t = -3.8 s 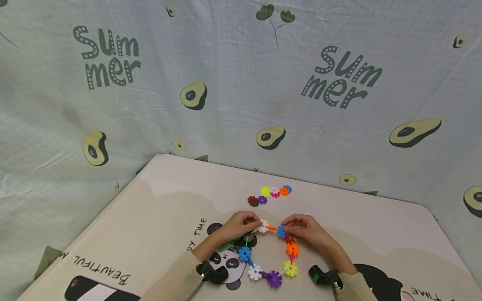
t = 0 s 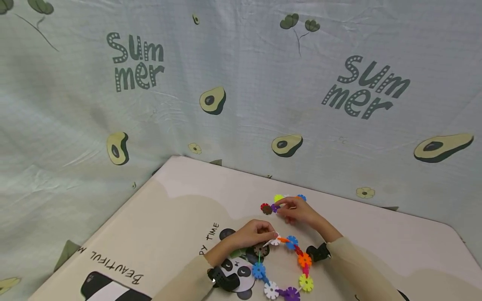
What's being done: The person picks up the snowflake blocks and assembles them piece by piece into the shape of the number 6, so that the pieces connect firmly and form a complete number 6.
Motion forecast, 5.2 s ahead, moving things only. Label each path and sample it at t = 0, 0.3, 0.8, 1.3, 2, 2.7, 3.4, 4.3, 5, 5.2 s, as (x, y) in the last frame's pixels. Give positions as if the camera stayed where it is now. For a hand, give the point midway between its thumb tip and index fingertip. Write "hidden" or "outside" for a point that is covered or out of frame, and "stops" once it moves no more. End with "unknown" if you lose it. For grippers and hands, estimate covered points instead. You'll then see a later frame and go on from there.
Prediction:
purple snowflake block: (275, 207) (275, 208) (275, 208) (279, 214) (283, 220) (284, 226) (287, 231) (284, 235) stops
right hand: (274, 209) (272, 207) (272, 209) (276, 214) (279, 218) (282, 224) (286, 231) (281, 234) (281, 234) (284, 230)

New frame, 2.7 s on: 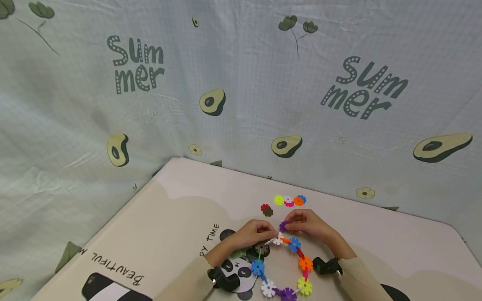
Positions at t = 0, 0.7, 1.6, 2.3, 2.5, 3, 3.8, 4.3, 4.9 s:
right hand: (282, 224) (286, 231) (281, 234) (281, 235) (283, 231) (283, 221) (269, 212) (266, 211) (269, 215)

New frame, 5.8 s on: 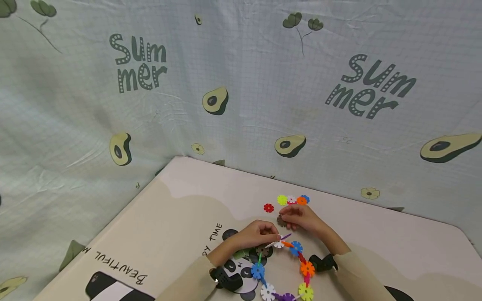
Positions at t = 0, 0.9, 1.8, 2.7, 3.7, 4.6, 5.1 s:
brown snowflake block: (282, 221) (291, 226) (294, 229) stops
right hand: (278, 216) (288, 221) (292, 225) (290, 227) (289, 228) (287, 223) (279, 215)

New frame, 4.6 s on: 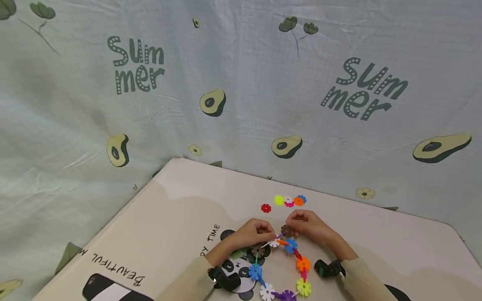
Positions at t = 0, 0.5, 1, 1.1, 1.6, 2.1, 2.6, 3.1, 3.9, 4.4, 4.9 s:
red snowflake block: (266, 208) (266, 208) (266, 208) (266, 208) (266, 208) (267, 211) (271, 214) (274, 216) (279, 222) (288, 220) (292, 225)
right hand: (284, 223) (276, 216) (269, 212) (268, 211) (263, 208) (265, 211) (269, 213) (271, 213) (278, 219) (285, 221) (290, 223)

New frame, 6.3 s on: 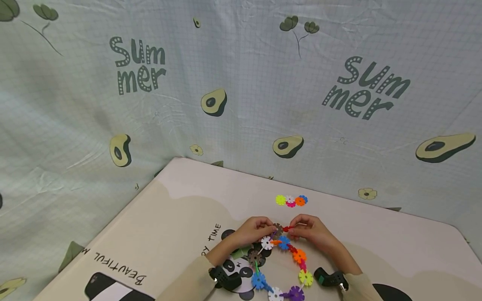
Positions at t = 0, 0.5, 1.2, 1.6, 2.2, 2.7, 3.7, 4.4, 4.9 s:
right hand: (286, 229) (286, 229) (283, 232) (281, 231) (288, 225) (294, 214) (296, 200) (297, 202) (299, 203)

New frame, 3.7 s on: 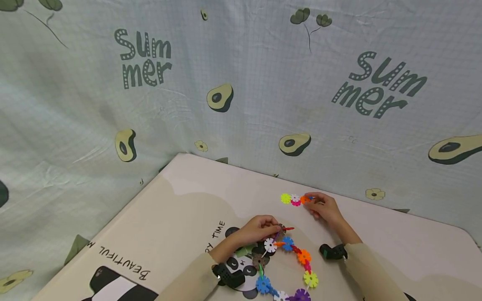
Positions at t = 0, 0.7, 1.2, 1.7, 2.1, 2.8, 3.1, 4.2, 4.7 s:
orange snowflake block: (305, 200) (307, 202) (307, 207) (306, 214) (307, 220) (302, 227) (301, 228) (298, 230) (296, 230)
right hand: (302, 199) (303, 201) (305, 203) (303, 208) (304, 214) (299, 223) (297, 224) stops

